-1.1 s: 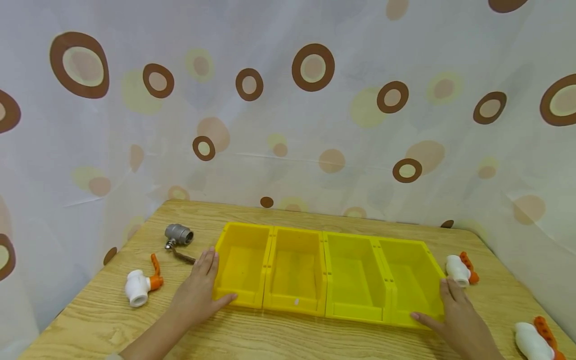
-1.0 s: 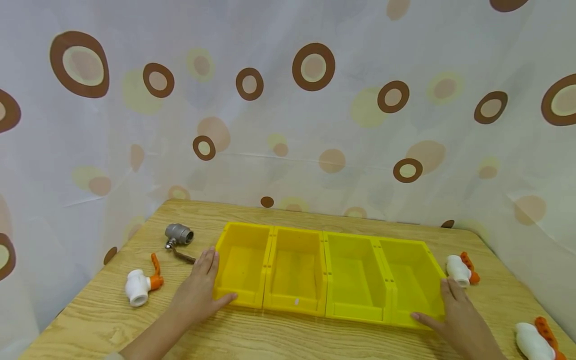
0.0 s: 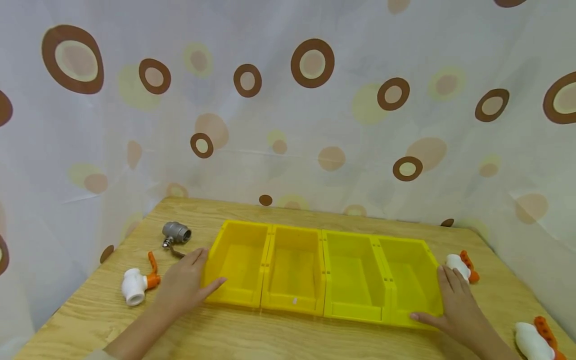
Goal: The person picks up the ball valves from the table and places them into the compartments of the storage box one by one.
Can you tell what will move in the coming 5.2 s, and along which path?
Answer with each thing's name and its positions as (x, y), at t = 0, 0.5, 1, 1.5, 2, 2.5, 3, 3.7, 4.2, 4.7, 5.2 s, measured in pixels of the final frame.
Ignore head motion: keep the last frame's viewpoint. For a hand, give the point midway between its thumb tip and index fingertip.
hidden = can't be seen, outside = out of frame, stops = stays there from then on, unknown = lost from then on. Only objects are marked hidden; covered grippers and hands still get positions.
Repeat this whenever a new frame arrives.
white ball valve with orange handle: (139, 284) (139, 284) (139, 284) (139, 284) (139, 279) (139, 280) (140, 279) (143, 279) (149, 275) (158, 269) (161, 264)
left hand: (226, 260) (195, 256) (171, 262) (163, 267) (160, 272) (162, 274) (162, 277) (166, 275) (170, 267) (178, 260) (182, 256)

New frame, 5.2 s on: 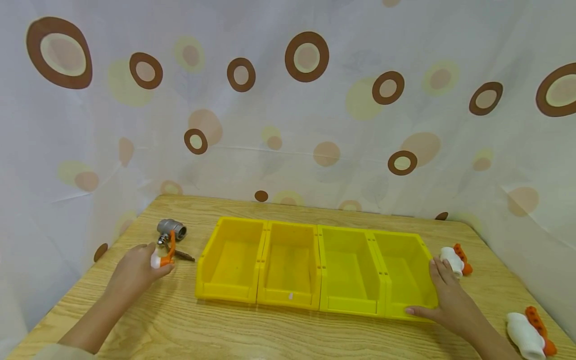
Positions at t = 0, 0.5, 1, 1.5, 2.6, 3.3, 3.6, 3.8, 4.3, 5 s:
white ball valve with orange handle: (156, 261) (162, 257) (168, 252) (177, 251) (193, 247) (205, 244) (210, 243) (215, 242) (223, 242) (229, 244)
left hand: (177, 253) (183, 254) (190, 250) (198, 249) (212, 241) (223, 237) (227, 236) (230, 235) (239, 236) (246, 239)

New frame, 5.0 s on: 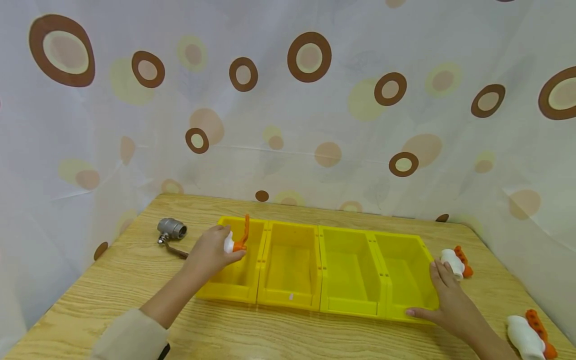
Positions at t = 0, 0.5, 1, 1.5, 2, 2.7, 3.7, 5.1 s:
white ball valve with orange handle: (229, 244) (233, 248) (233, 252) (235, 256) (237, 260) (237, 263) stops
left hand: (246, 239) (249, 241) (249, 247) (250, 251) (252, 256) (252, 264) (252, 264) (255, 254)

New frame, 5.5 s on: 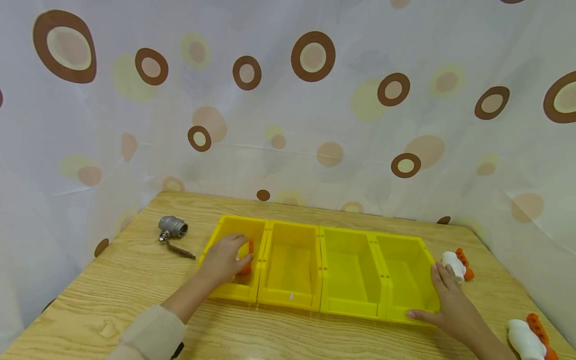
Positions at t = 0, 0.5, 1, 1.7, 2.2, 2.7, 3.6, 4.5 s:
left hand: (259, 245) (255, 236) (234, 227) (210, 226) (200, 235) (197, 247) (194, 254) (200, 255)

